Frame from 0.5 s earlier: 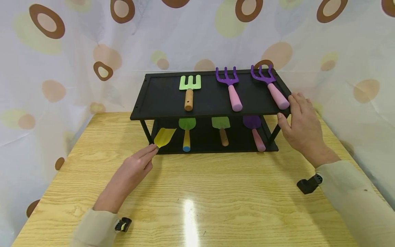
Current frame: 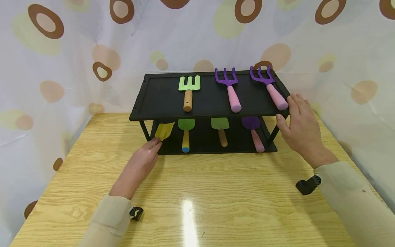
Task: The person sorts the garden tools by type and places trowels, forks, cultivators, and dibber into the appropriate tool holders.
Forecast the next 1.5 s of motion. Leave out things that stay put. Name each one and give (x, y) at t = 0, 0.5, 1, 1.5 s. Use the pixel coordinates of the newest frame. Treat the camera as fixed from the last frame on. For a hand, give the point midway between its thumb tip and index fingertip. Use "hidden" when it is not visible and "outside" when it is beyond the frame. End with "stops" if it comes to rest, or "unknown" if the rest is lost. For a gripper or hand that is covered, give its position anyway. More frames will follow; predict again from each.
left hand: (166, 146) (169, 141) (171, 140) (171, 139)

